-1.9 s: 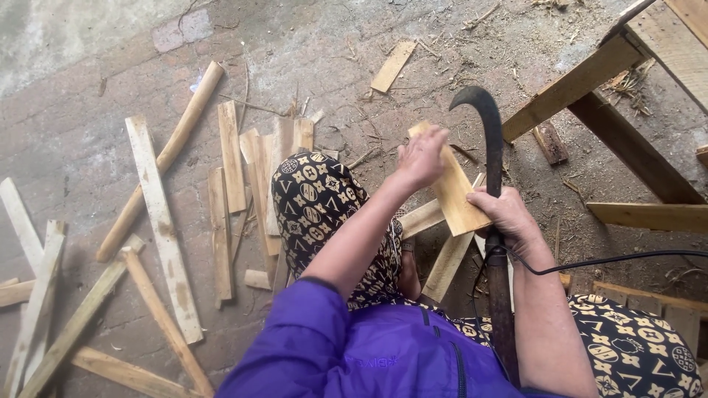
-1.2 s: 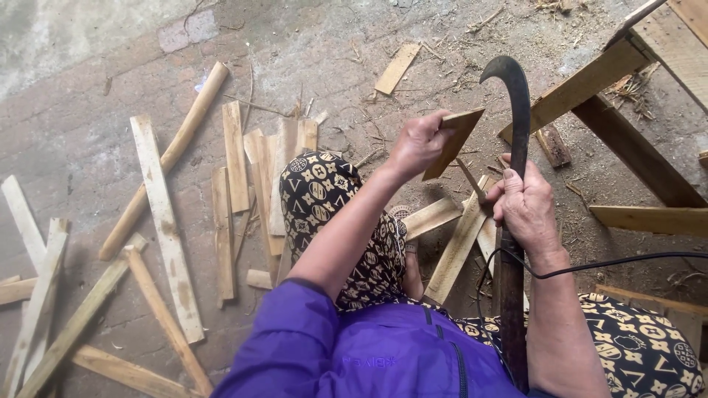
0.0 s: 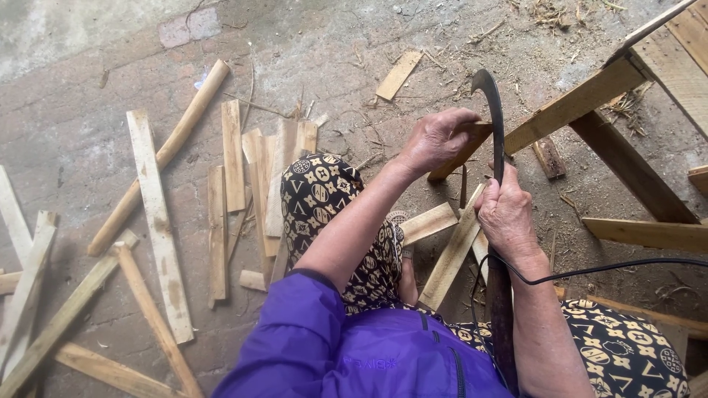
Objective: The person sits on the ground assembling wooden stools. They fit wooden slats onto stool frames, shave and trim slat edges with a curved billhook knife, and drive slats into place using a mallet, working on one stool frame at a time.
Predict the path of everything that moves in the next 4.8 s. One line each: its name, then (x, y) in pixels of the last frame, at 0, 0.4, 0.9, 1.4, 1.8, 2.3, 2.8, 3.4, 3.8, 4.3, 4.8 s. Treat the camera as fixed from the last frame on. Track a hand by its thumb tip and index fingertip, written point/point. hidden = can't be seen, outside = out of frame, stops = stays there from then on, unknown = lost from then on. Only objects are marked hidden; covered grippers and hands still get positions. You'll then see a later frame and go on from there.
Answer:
short flat wooden slat: (465, 149) (476, 136) (484, 136) (486, 129) (459, 158) stops
curved billhook knife: (499, 216) (503, 211) (506, 215) (512, 211) (486, 243) (495, 220) (486, 234) (488, 226) (488, 226) (486, 232) (480, 237)
left hand: (466, 136)/(484, 121) (478, 123)/(493, 124) (480, 126)/(491, 119) (480, 123)/(486, 118) (459, 145)/(462, 138) (451, 141)/(454, 137) (458, 150)/(463, 149) (455, 140)/(450, 141) (453, 139)/(451, 138) (459, 141)/(455, 139) (458, 142)/(451, 142)
right hand: (495, 179)/(490, 164) (502, 182)/(495, 167) (502, 183)/(495, 183) (504, 180)/(501, 192) (471, 207)/(468, 204) (489, 185)/(475, 183) (482, 202)/(472, 205) (483, 185)/(470, 183) (486, 186)/(474, 184) (480, 185)/(466, 186) (475, 192)/(464, 191)

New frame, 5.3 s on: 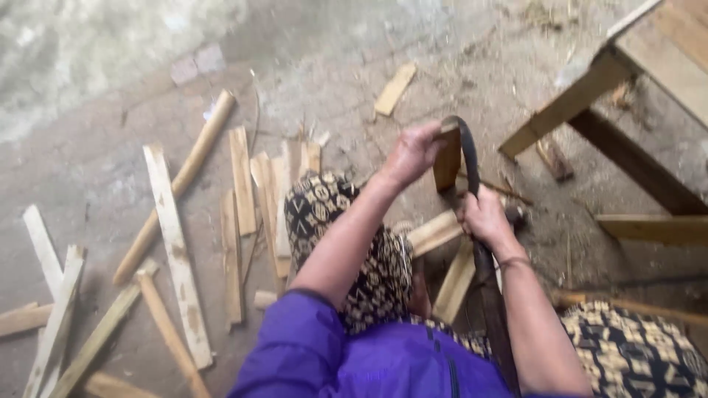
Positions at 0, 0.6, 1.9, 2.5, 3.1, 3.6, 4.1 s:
curved billhook knife: (479, 238) (493, 222) (489, 229) (475, 241) (479, 226) (479, 240) (477, 235)
left hand: (448, 141)/(445, 139) (451, 137)/(445, 137) (446, 132)/(440, 129) (446, 125)/(442, 121) (447, 134)/(441, 131) stops
right hand: (473, 195)/(462, 199) (485, 177)/(472, 180) (474, 191)/(464, 193) (461, 208)/(463, 215) (464, 187)/(454, 192) (465, 208)/(461, 214) (467, 199)/(459, 211)

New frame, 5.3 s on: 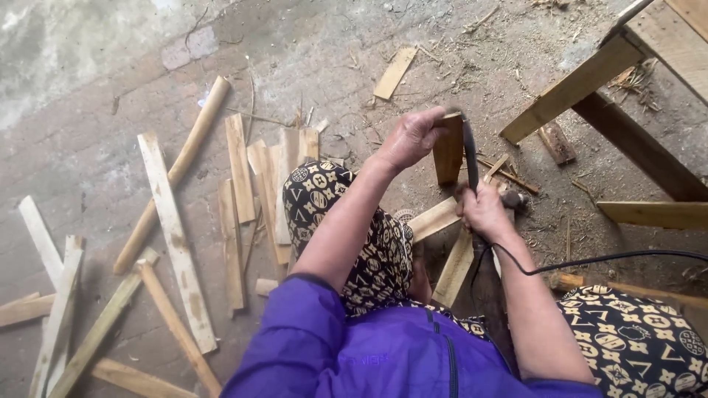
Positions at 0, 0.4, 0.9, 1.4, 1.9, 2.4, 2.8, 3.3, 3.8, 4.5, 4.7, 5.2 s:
short flat wooden slat: (448, 149) (447, 148) (443, 138) (458, 168) (452, 157) (449, 121) (450, 133) (450, 138) (455, 140) (450, 134) (452, 138) (450, 142)
curved billhook knife: (479, 229) (476, 232) (490, 231) (499, 220) (508, 209) (493, 220) (483, 226) (500, 203) (501, 211) (479, 223) (482, 224) (484, 231)
left hand: (448, 130)/(442, 128) (445, 129)/(439, 127) (446, 133)/(443, 138) (474, 264)/(486, 201) (436, 105)/(431, 97) (444, 110)/(445, 89) (453, 121)/(455, 103) (449, 122)/(456, 114) (456, 122)/(460, 114) (456, 116)/(458, 105) (451, 120)/(453, 114) (449, 121)/(450, 117)
right hand: (467, 189)/(457, 194) (466, 194)/(457, 204) (480, 186)/(473, 192) (478, 185)/(477, 171) (492, 169)/(482, 162) (490, 172)/(483, 165) (475, 182)/(470, 172) (495, 159)/(490, 147) (492, 168)/(480, 156) (470, 183)/(463, 180) (471, 182)/(460, 197) (474, 191)/(474, 193)

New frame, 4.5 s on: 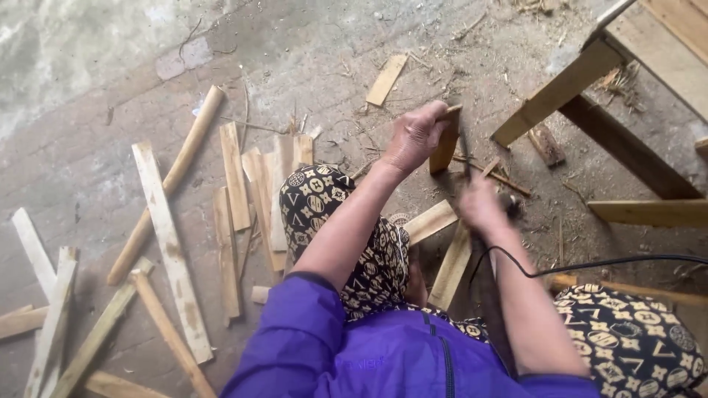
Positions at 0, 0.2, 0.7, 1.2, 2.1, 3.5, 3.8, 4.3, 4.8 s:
short flat wooden slat: (446, 139) (448, 143) (446, 147) (442, 142) (437, 137) (484, 174) (508, 173) (531, 151) (688, 74)
curved billhook knife: (476, 227) (478, 227) (480, 235) (476, 233) (477, 230) (449, 236) stops
left hand: (451, 122)/(453, 111) (447, 125)/(448, 120) (444, 127)/(445, 123) (444, 122)/(442, 117) (441, 125)/(438, 110) (479, 82)/(479, 85) (513, 75)/(514, 79) (564, 35)/(565, 38) (621, 61)/(635, 28)
right hand: (466, 188)/(459, 184) (467, 186)/(456, 200) (469, 196)/(470, 197) (467, 193)/(459, 193) (465, 201)/(458, 199) (493, 158)/(497, 152) (537, 146)/(529, 155) (593, 155)/(604, 124) (666, 98)/(669, 105)

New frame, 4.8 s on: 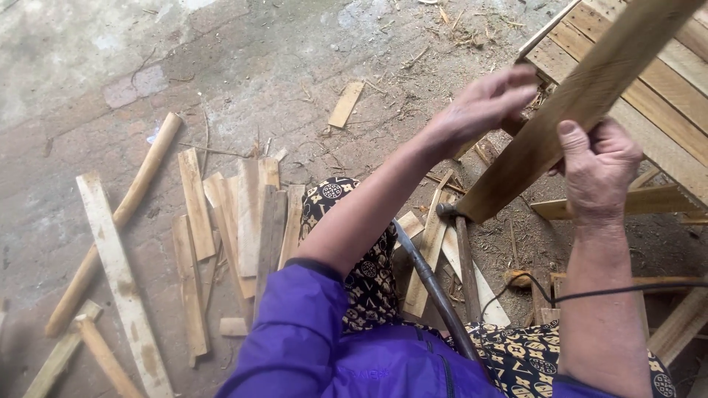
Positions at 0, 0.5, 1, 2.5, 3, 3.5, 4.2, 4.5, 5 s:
short flat wooden slat: (575, 105) (587, 103) (522, 68) (595, 27) (568, 14) (567, 11) stops
left hand: (532, 94)/(535, 71) (521, 161)/(533, 155) (494, 115)/(503, 100) (556, 25)/outside (506, 28)/(528, 44) (513, 26)/(536, 51) stops
right hand: (564, 123)/(566, 128) (616, 108)/(604, 107) (500, 166)/(496, 170) unknown

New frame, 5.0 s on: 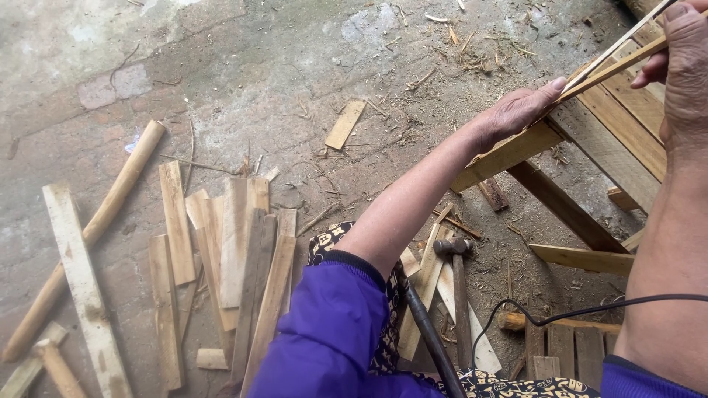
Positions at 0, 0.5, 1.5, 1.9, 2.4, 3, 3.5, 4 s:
short flat wooden slat: (617, 67) (616, 69) (613, 67) (600, 89) (548, 60) (566, 64) (625, 54) (613, 66)
left hand: (556, 82)/(567, 103) (559, 82)/(569, 97) (561, 83)/(571, 109) (590, 62)/(618, 62) (521, 10)/(581, 56) (542, 33)/(580, 79) (594, 73)/(616, 72) (551, 74)/(558, 85)
right hand: (678, 10)/(667, 14) (676, 14)/(654, 28) (671, 19)/(654, 22) (667, 16)/(660, 21) (528, 146)/(549, 138) (610, 108)/(606, 112) (643, 44)/(652, 26) (675, 20)/(655, 39)

